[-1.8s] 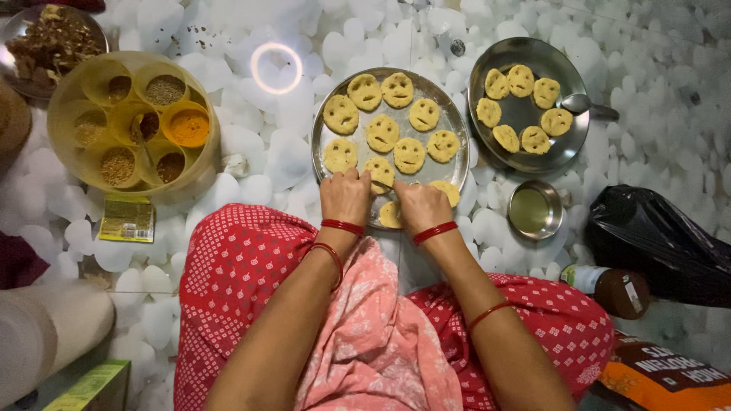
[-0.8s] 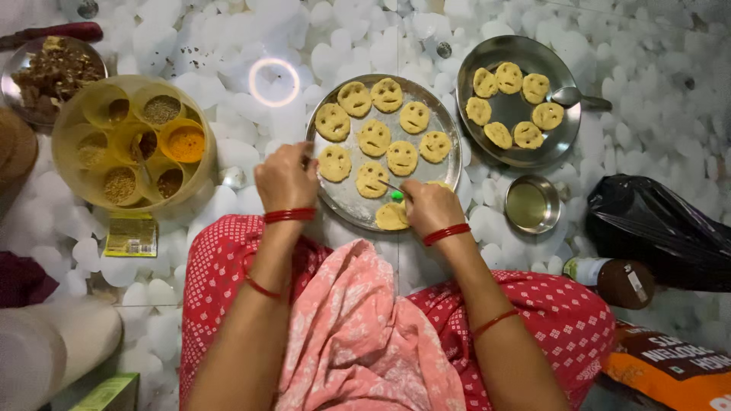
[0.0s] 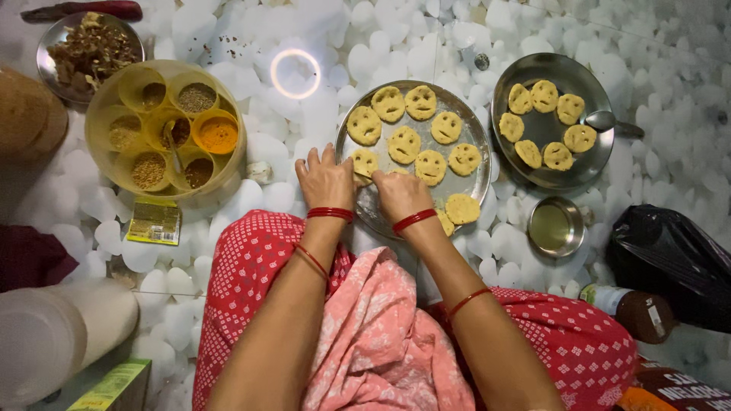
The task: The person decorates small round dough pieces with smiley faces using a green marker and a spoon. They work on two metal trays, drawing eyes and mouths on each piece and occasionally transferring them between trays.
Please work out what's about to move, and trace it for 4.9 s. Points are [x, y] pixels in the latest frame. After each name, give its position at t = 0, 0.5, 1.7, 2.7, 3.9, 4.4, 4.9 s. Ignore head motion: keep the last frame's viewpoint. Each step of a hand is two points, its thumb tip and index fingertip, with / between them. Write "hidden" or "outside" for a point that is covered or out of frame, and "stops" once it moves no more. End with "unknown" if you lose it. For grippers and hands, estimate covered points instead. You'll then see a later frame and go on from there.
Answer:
small steel spoon: [367, 177] [370, 176] [382, 170] [485, 201] hidden hidden hidden
left hand: [355, 180]/[348, 166] [349, 172]/[348, 159] [350, 177]/[347, 157] [344, 176]/[334, 166] [407, 139]/[409, 127] [404, 139]/[402, 136] [405, 150]/[405, 141]
right hand: [385, 185]/[383, 183] [391, 188]/[386, 183] [396, 183]/[395, 176] [493, 213]/[489, 204] [504, 182]/[522, 162] [512, 177]/[528, 159] [511, 180]/[526, 162]

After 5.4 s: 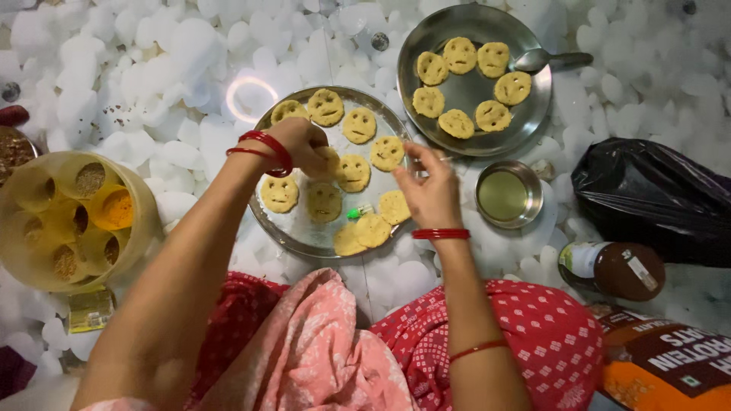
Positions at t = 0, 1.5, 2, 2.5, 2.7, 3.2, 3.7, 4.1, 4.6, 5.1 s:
round smiley dough piece: [323, 162] [468, 102] [457, 88] stops
round smiley dough piece: [353, 172] [353, 172] [353, 172] [353, 172] [347, 169] [341, 161] [324, 142] [319, 136] stops
left hand: [324, 166]/[319, 159] [253, 145]/[253, 128] [294, 163]/[281, 143] [357, 168]/[345, 157] [349, 169]/[336, 157] [344, 166]/[336, 149] [326, 133]/[320, 122] [308, 160]/[306, 158] [322, 193]/[307, 184] [323, 188]/[320, 183]
right hand: [395, 172]/[404, 147] [469, 98]/[471, 87] [440, 90]/[450, 73] [447, 154]/[453, 137] [445, 147]/[451, 131] [447, 141]/[450, 124] stops

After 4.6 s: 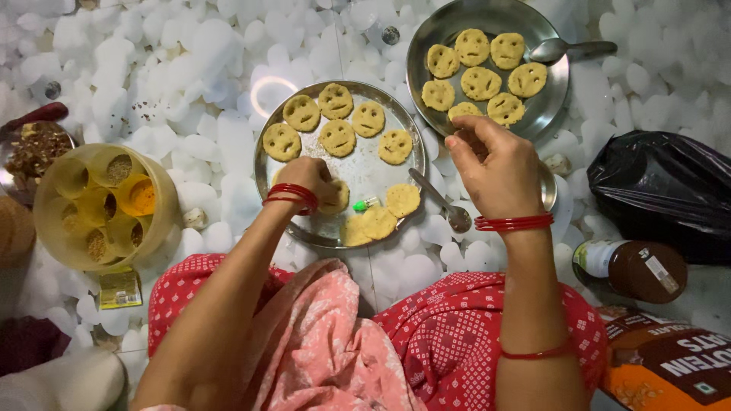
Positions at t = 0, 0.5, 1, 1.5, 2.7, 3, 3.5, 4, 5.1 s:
green-capped marker: [365, 204] [365, 204] [365, 204] [365, 204] [358, 180] [403, 118] [409, 113] [406, 112] [394, 120]
round smiley dough piece: [333, 196] [333, 195] [362, 163] [369, 165] [357, 160] stops
round yellow dough piece: [402, 199] [402, 199] [402, 199] [402, 199] [397, 195] [395, 194] [406, 192] [403, 194] [327, 171]
left hand: [337, 191]/[322, 182] [337, 186]/[335, 181] [372, 162]/[371, 154] [366, 157]/[369, 150] [337, 205]/[329, 193] [396, 215]/[381, 192] [404, 184]/[390, 180] [408, 189]/[403, 184] [326, 162]/[322, 160]
right hand: [450, 142]/[457, 122] [450, 142]/[456, 121] [450, 141]/[457, 119] [446, 140]/[454, 119] [360, 189]/[366, 180] [405, 133]/[410, 110] [408, 127]/[413, 102] [407, 126]/[412, 102] [395, 132]/[400, 110]

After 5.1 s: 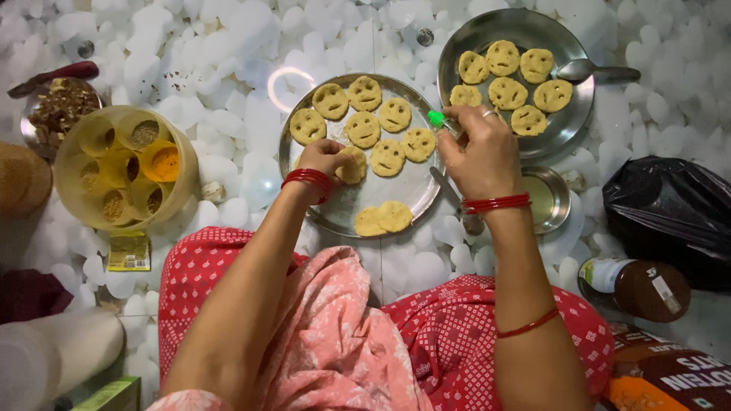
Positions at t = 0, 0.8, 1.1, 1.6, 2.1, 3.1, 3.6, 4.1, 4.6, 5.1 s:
green-capped marker: [443, 121] [394, 162] [358, 166] [355, 165] [356, 165] [384, 153] [374, 160] [374, 161] [396, 143] [441, 148]
left hand: [350, 156]/[345, 154] [297, 162]/[289, 149] [304, 176]/[298, 163] [314, 172]/[305, 161] [316, 171]/[312, 162] [323, 174]/[316, 163] [321, 174]/[314, 162] [319, 174]/[312, 163] [313, 169]/[309, 162] [308, 165]/[301, 162]
right hand: [440, 133]/[448, 112] [388, 169]/[391, 151] [347, 171]/[345, 154] [342, 168]/[335, 156] [349, 165]/[341, 155] [373, 153]/[376, 151] [362, 165]/[358, 151] [363, 163]/[364, 157] [384, 144]/[388, 141] [435, 157]/[437, 141]

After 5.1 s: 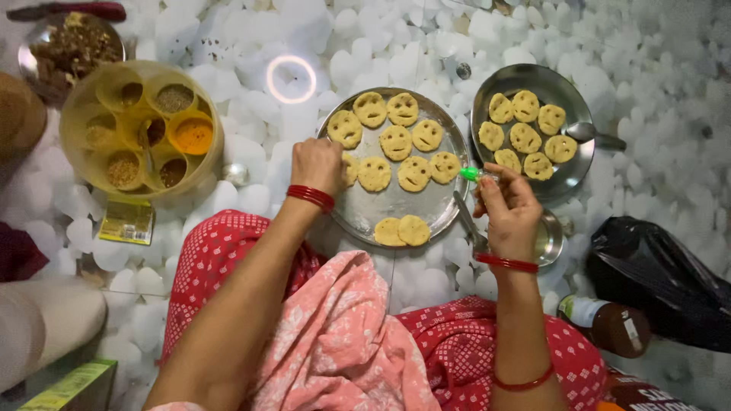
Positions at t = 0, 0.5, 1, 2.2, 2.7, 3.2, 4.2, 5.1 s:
green-capped marker: [479, 175] [510, 163] [512, 161] [570, 159] stops
round smiley dough piece: [348, 170] [345, 174] [340, 164] [387, 157] stops
round smiley dough piece: [444, 167] [444, 167] [444, 167] [444, 167] [444, 167] [444, 167] [442, 170] [464, 160]
left hand: [340, 162]/[335, 157] [341, 174]/[332, 161] [332, 160]/[321, 145] [415, 134]/[409, 126] [421, 141]/[420, 137] [432, 140]/[427, 131] [432, 162]/[433, 158] [445, 162]/[440, 158]
right hand: [485, 182]/[486, 168] [512, 170]/[518, 155] [515, 167]/[521, 152] [572, 169]/[584, 153] stops

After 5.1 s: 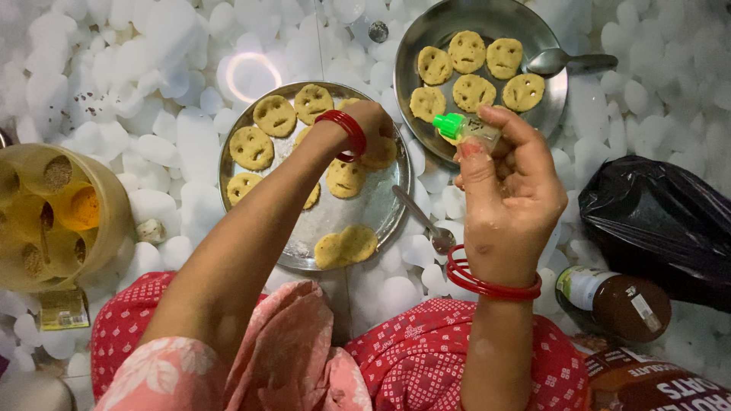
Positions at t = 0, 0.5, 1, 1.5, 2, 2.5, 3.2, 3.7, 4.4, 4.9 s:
green-capped marker: [466, 129] [463, 126] [462, 128] [456, 126] [444, 124] [446, 126] [451, 125] [452, 125] [368, 172] [385, 201]
round smiley dough piece: [345, 177] [345, 177] [345, 177] [345, 177] [345, 177] [346, 179] [362, 183] [383, 176] [341, 191] [341, 191]
round smiley dough piece: [380, 150] [384, 137] [376, 133] stops
left hand: [386, 147]/[384, 141] [377, 131]/[376, 126] [321, 136]/[313, 122] [298, 154]/[288, 143] [298, 157]/[288, 144] [352, 165]/[350, 158] [364, 178]/[367, 161] [381, 155]/[390, 137] [307, 232]/[300, 214] [297, 164]/[287, 147]
right hand: [468, 144]/[482, 113] [465, 139]/[477, 113] [463, 140]/[479, 112] [456, 136]/[470, 105] [444, 136]/[455, 107] [446, 135]/[459, 106] [451, 137]/[465, 106] [450, 138]/[467, 107] [367, 181]/[375, 160] [385, 213]/[393, 190]

